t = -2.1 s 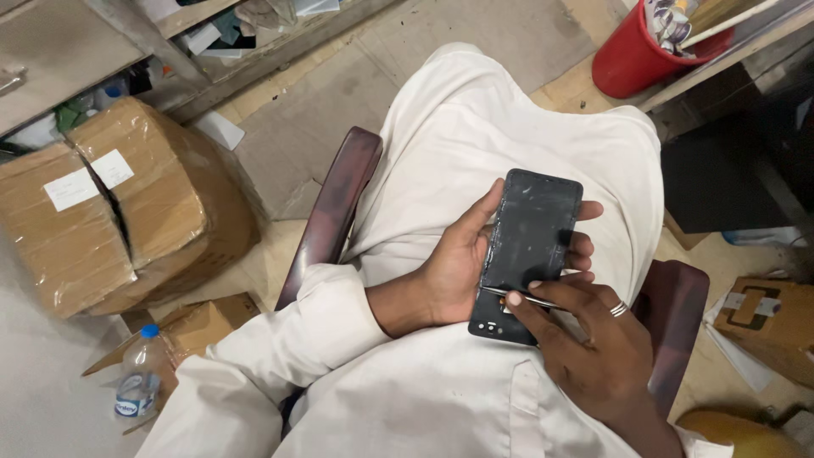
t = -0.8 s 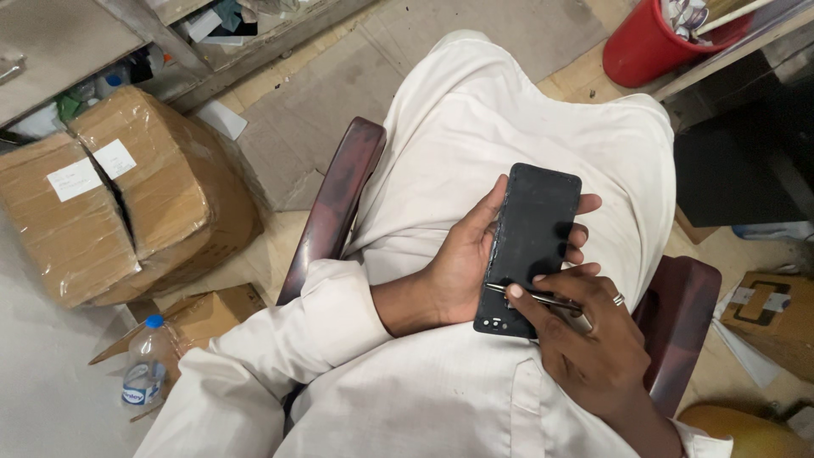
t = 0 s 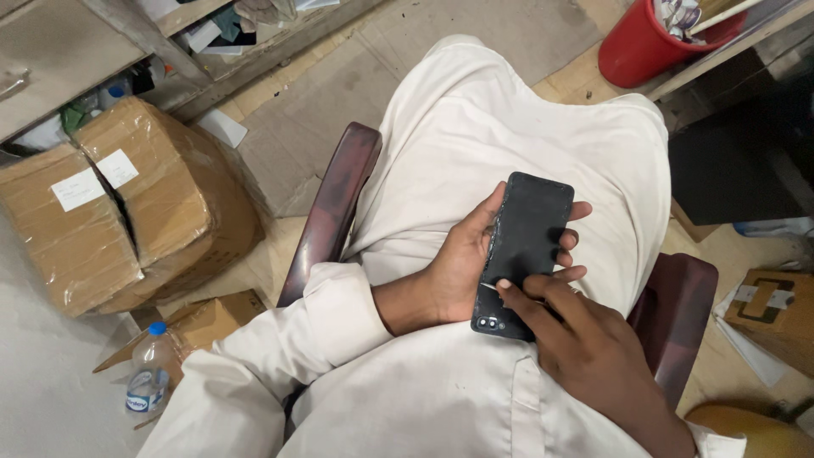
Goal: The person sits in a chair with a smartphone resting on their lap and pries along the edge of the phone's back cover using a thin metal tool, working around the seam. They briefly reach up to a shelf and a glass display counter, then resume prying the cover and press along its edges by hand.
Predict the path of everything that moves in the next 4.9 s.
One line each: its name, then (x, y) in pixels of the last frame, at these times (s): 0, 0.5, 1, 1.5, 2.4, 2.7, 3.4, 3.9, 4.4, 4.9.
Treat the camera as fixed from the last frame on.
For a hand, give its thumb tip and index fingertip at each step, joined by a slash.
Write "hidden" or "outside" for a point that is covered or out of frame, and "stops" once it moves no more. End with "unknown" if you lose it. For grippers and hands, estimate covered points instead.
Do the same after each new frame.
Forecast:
black smartphone with peeling back: (523, 256) (529, 251) (529, 247) (563, 236) (573, 227) (572, 220) (565, 223) (555, 218) (550, 192) (716, 232)
thin metal pry tool: (499, 290) (506, 284) (506, 280) (529, 268) (546, 256) (552, 255) (546, 242) (544, 236) (538, 214) (573, 104)
left hand: (503, 179)/(584, 215) (512, 176)/(584, 215) (513, 169)/(593, 201) (529, 227)/(545, 197) (522, 267)/(555, 224) (520, 255)/(544, 211) (525, 252)/(550, 216) (517, 242)/(539, 215) (513, 222)/(534, 191) (617, 171)/(605, 136)
right hand: (544, 334)/(508, 290) (527, 301)/(510, 276) (523, 302)/(514, 277) (544, 286)/(539, 261) (554, 273)/(560, 253) (548, 273)/(564, 255) (560, 252)/(567, 243) (555, 244)/(564, 235) (548, 227)/(561, 216) (714, 144)/(706, 161)

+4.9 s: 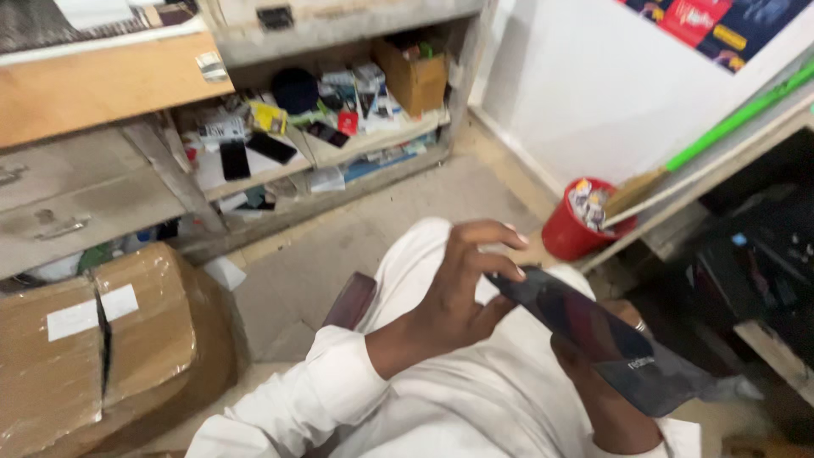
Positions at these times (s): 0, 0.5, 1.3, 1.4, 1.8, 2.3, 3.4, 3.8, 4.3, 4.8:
black smartphone with peeling back: (598, 337) (602, 45) (568, 49) (573, 54) (526, 140) (503, 308) (491, 306) stops
thin metal pry tool: (505, 260) (515, 116) (498, 130) (500, 133) (502, 201) (498, 336) (498, 328) (499, 335) (494, 347) (496, 336)
left hand: (527, 292)/(513, 271) (507, 123)/(466, 127) (483, 137)/(454, 140) (486, 138)/(456, 142) (489, 212)/(488, 195) (478, 334)/(488, 340) (474, 318)/(480, 343) (479, 320)/(473, 346) stops
right hand: (598, 291)/(596, 301) (517, 126)/(555, 120) (503, 146)/(529, 139) (506, 139)/(529, 135) (507, 209)/(527, 204) (496, 348)/(513, 327) (525, 340)/(524, 327) (518, 338)/(512, 336) (508, 345)/(499, 367) (517, 346)/(510, 350)

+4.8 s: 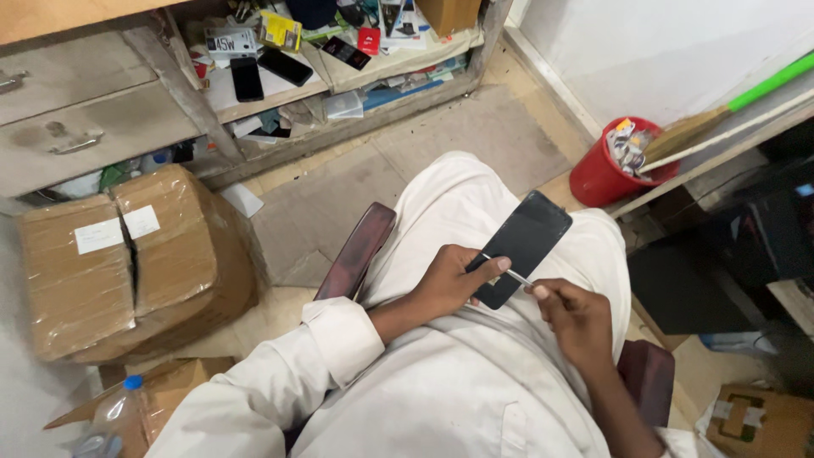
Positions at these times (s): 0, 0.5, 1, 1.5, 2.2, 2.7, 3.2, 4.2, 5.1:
black smartphone with peeling back: (518, 249) (510, 244) (511, 243) (514, 254) (511, 259) (510, 253) (511, 253) (509, 253) (501, 255)
left hand: (506, 260)/(499, 287) (499, 254)/(492, 280) (495, 253)/(495, 269) (502, 260)/(496, 278) (501, 262)/(488, 286) (500, 258)/(494, 277) (505, 262)/(484, 282) (501, 258)/(491, 281) (500, 261)/(479, 281)
right hand: (539, 289)/(531, 292) (530, 288)/(534, 279) (524, 290)/(535, 274) (543, 276)/(531, 290) (537, 283)/(545, 278) (527, 288)/(527, 282) (522, 284)/(512, 301) (529, 290)/(526, 291) (524, 278)/(515, 294)

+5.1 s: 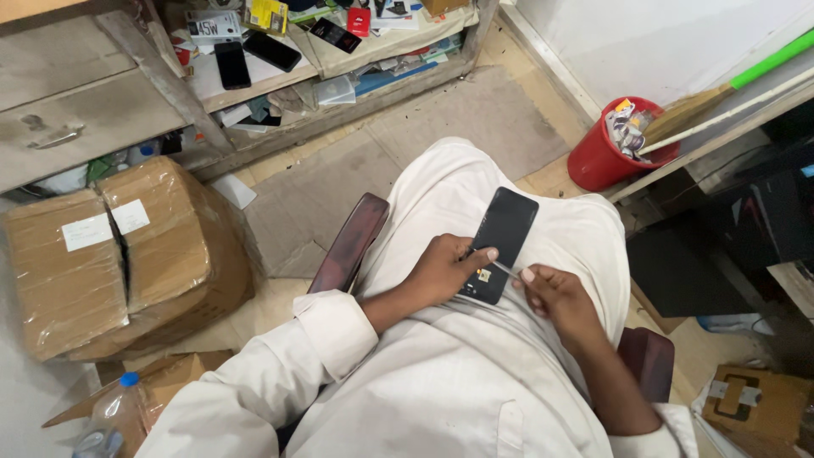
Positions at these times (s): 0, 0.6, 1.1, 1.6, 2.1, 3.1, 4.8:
black smartphone with peeling back: (497, 246) (501, 255) (502, 254) (501, 258) (495, 257) (493, 261) (451, 65)
thin metal pry tool: (504, 267) (511, 278) (513, 274) (520, 272) (505, 268) (506, 272) (478, 65)
left hand: (496, 253)/(474, 273) (502, 266)/(471, 283) (504, 263)/(487, 281) (500, 259)/(492, 275) (497, 256)/(491, 270) (501, 257)/(490, 275) (449, 69)/(453, 87)
right hand: (521, 269)/(512, 285) (521, 276)/(516, 296) (527, 281)/(524, 292) (526, 283)/(534, 273) (523, 276)/(522, 273) (521, 281)/(519, 287) unknown

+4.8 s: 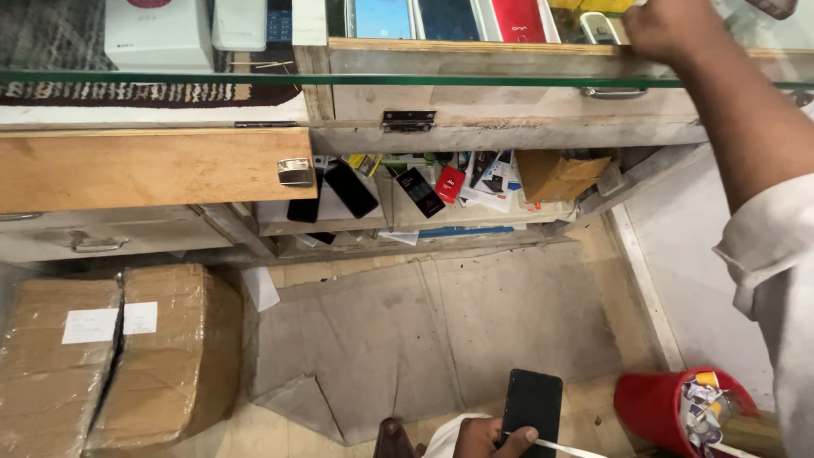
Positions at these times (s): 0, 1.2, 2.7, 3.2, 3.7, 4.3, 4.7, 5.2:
black smartphone with peeling back: (532, 417) (528, 435) (523, 427) (524, 426) (522, 420) (533, 447) (549, 452) outside
thin metal pry tool: (566, 449) (558, 448) (555, 439) (558, 441) (556, 436) outside outside outside
hinged wooden counter flap: hidden (559, 158) (544, 159) (544, 159) (544, 159) (549, 155) (578, 138) (559, 99)
dark green smartphone: hidden hidden (669, 199) outside hidden hidden hidden hidden
left hand: (528, 433)/(525, 445) (530, 434)/(524, 453) (524, 424)/(529, 430) (526, 424)/(526, 431) (522, 420)/(522, 428) (538, 453)/outside outside outside

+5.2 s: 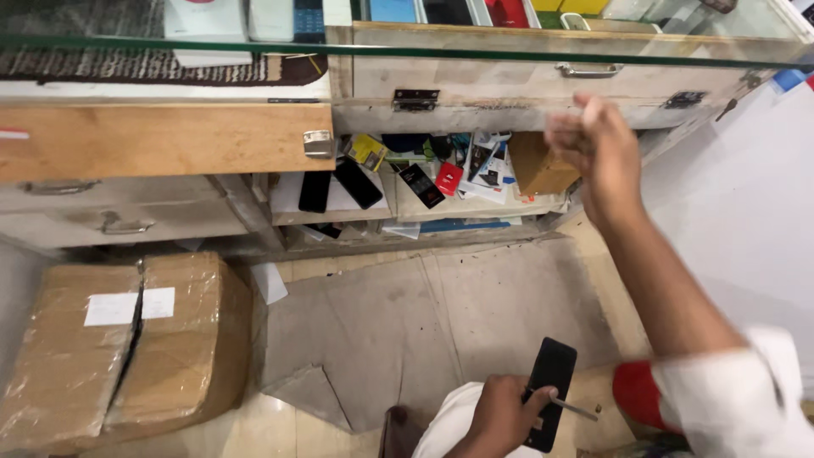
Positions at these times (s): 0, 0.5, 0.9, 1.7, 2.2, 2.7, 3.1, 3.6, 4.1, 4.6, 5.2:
black smartphone with peeling back: (548, 393) outside outside outside outside outside outside outside outside outside outside
thin metal pry tool: (568, 407) outside outside outside outside outside outside outside outside outside outside
left hand: (553, 391)/(543, 403) outside outside outside outside outside outside outside outside outside outside
right hand: (593, 126)/(582, 108) outside outside outside outside outside outside outside outside outside outside

